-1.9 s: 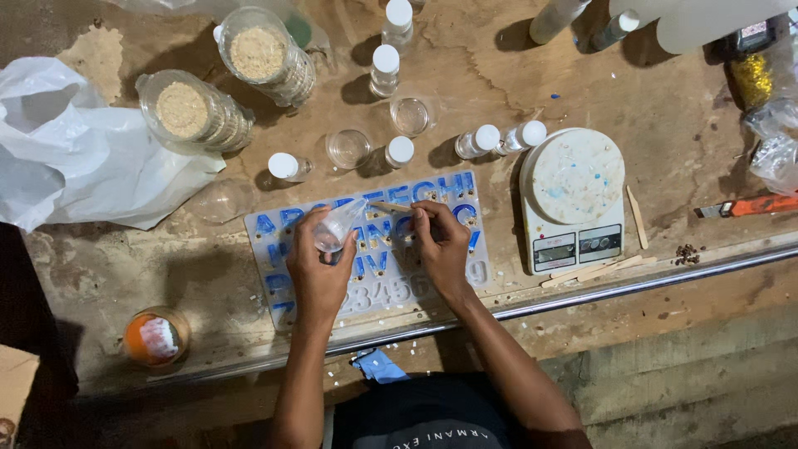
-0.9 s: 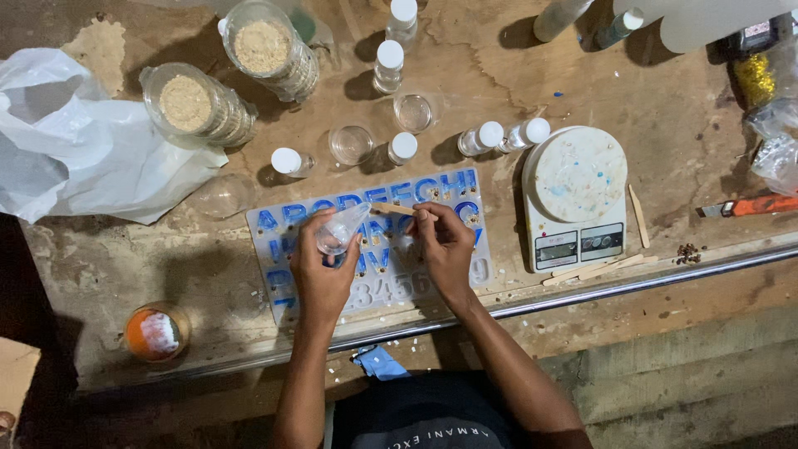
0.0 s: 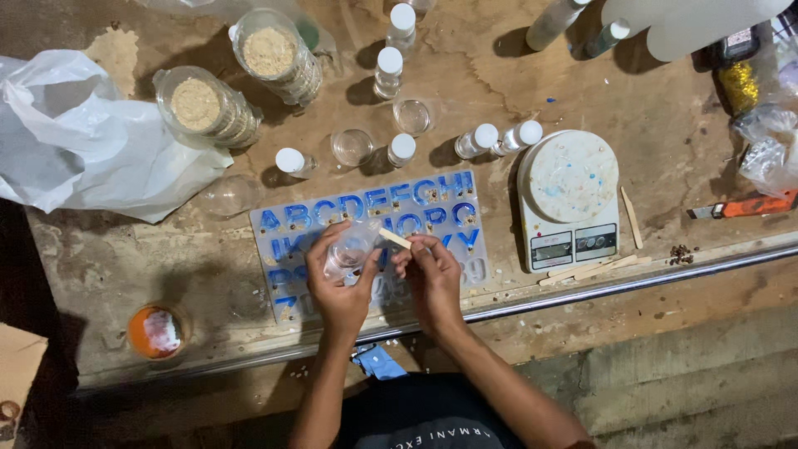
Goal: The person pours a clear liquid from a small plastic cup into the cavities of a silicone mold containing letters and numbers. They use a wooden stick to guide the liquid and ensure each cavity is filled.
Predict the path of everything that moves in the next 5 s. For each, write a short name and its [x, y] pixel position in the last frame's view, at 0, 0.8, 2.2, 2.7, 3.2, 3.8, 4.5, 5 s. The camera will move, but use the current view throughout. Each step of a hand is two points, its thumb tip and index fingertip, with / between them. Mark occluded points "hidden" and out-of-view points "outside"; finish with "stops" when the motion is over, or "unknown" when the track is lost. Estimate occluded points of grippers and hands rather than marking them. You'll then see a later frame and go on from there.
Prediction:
small clear plastic cup: [352, 252] [354, 253] [375, 277] [375, 277] [399, 284] [383, 282] [377, 293] [375, 303]
wooden stirring stick: [400, 241] [407, 242] [412, 249] [405, 253] [421, 248] [412, 262] [428, 276] [417, 300]
left hand: [379, 250]/[337, 237] [380, 251]/[337, 238] [404, 282]/[356, 261] [403, 284]/[358, 265] [426, 291]/[382, 274] [412, 283]/[366, 271] [408, 293]/[366, 273] [403, 303]/[369, 276]
right hand: [416, 241]/[409, 239] [442, 254]/[432, 248] [448, 261]/[435, 253] [436, 269]/[426, 254] [452, 263]/[443, 251] [444, 282]/[435, 268] [483, 292]/[468, 284] [458, 321]/[439, 313]

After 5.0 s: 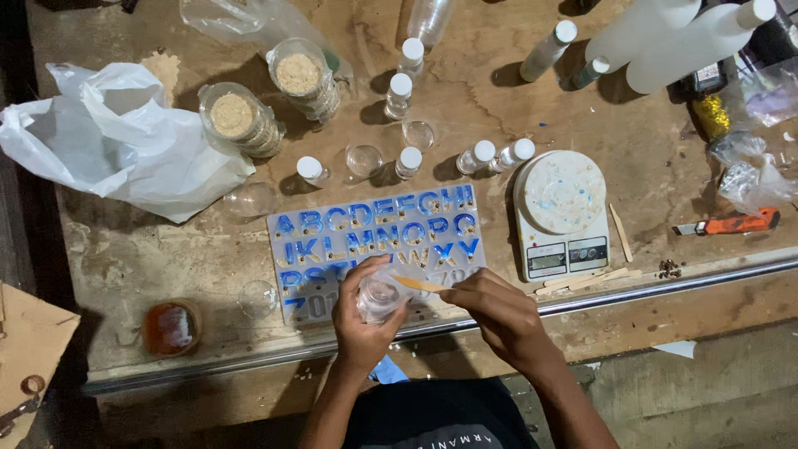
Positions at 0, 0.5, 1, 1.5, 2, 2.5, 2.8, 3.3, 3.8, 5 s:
small clear plastic cup: [382, 294] [376, 294] [364, 254] [374, 225] [380, 225] stops
wooden stirring stick: [421, 284] [467, 275] [443, 232] [432, 232] [431, 231] [430, 230] [431, 230] [430, 230] [430, 230] [417, 227]
left hand: [408, 297]/[378, 267] [399, 301]/[369, 270] [380, 260]/[359, 238] [376, 236]/[368, 207] [380, 237]/[375, 209] [382, 231]/[369, 207] [384, 230]/[371, 206] stops
right hand: [459, 304]/[442, 297] [510, 286]/[499, 289] [476, 239]/[464, 231] [462, 236]/[451, 231] [461, 235]/[450, 229] [461, 235]/[450, 230] [461, 234]/[451, 228] [460, 235]/[451, 229] [460, 235]/[451, 229] [435, 244]/[426, 230]

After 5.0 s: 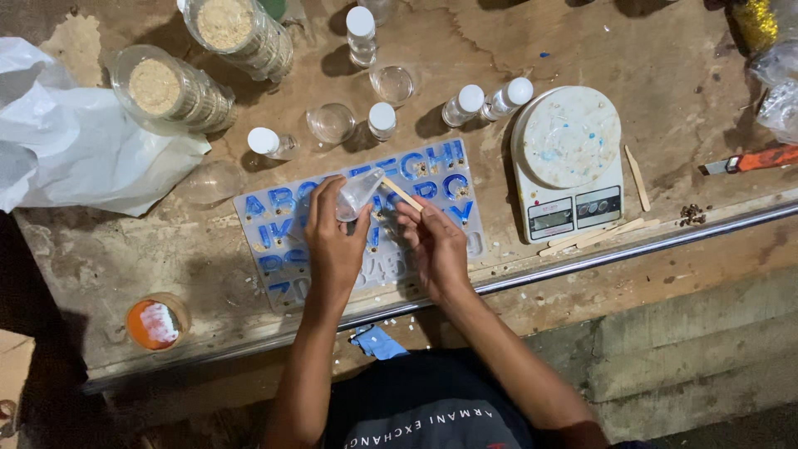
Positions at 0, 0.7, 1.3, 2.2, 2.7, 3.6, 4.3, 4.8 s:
small clear plastic cup: [357, 196] [355, 200] [348, 235] [378, 192] [379, 190] [380, 188] stops
wooden stirring stick: [404, 195] [405, 194] [409, 255] [439, 184] [433, 185] [434, 183] stops
left hand: [370, 206]/[346, 181] [369, 210]/[341, 184] [365, 239]/[336, 214] [377, 209]/[368, 175] [379, 206]/[370, 173] [379, 203]/[371, 171] [385, 194]/[365, 168] [389, 192]/[368, 166]
right hand: [425, 213]/[415, 198] [438, 216]/[426, 198] [439, 282]/[417, 268] [471, 199]/[457, 186] [461, 196]/[446, 184] [462, 194]/[449, 180] stops

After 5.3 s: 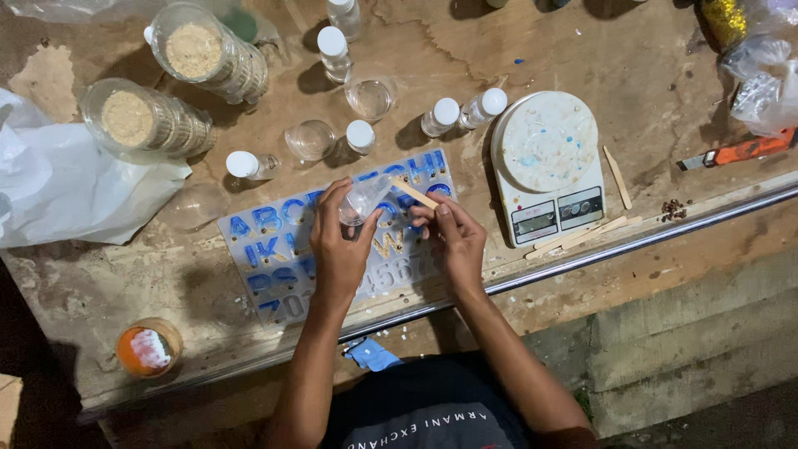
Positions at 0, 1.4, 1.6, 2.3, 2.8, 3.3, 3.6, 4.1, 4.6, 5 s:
small clear plastic cup: [363, 200] [373, 207] [377, 203] [390, 194] [392, 191] [393, 190] [392, 189] [392, 194] [393, 200] [386, 210]
wooden stirring stick: [416, 195] [451, 201] [443, 186] [440, 182] [441, 181] [441, 180] [441, 181] [440, 199] [446, 197] [431, 219]
left hand: [377, 208]/[348, 183] [384, 217]/[362, 191] [386, 216]/[369, 186] [390, 208]/[381, 178] [392, 204]/[384, 174] [395, 203]/[383, 175] [398, 202]/[383, 176] [403, 204]/[383, 178] [405, 210]/[383, 185] [400, 216]/[381, 188]
right hand: [444, 206]/[432, 192] [480, 217]/[466, 201] [474, 205]/[461, 190] [467, 198]/[455, 183] [469, 197]/[457, 184] [471, 197]/[459, 183] [471, 196]/[459, 183] [464, 212]/[451, 198] [472, 217]/[461, 202] [450, 247]/[438, 238]

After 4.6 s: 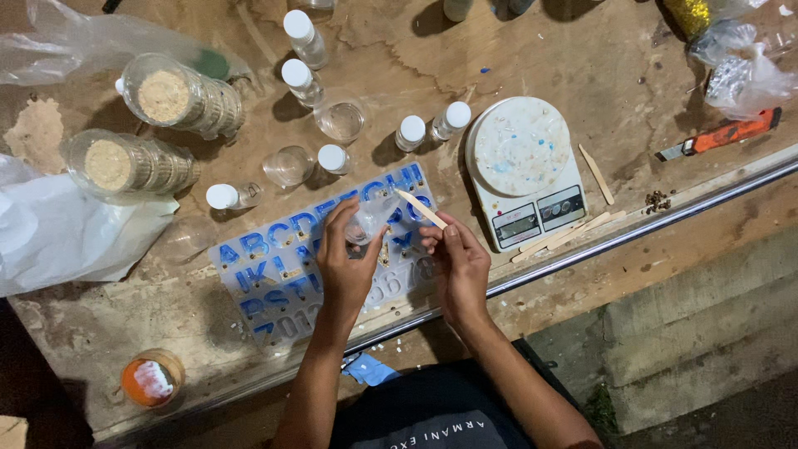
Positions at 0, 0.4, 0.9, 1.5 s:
small clear plastic cup: [369, 218] [364, 228] [363, 239] [376, 224]
wooden stirring stick: [424, 210] [406, 234] [433, 252] [446, 211]
left hand: [383, 226]/[357, 205] [379, 232]/[356, 208] [379, 245]/[351, 222] [390, 230]/[366, 207]
right hand: [451, 228]/[440, 213] [428, 260]/[414, 252] [467, 278]/[449, 270] [474, 223]/[458, 211]

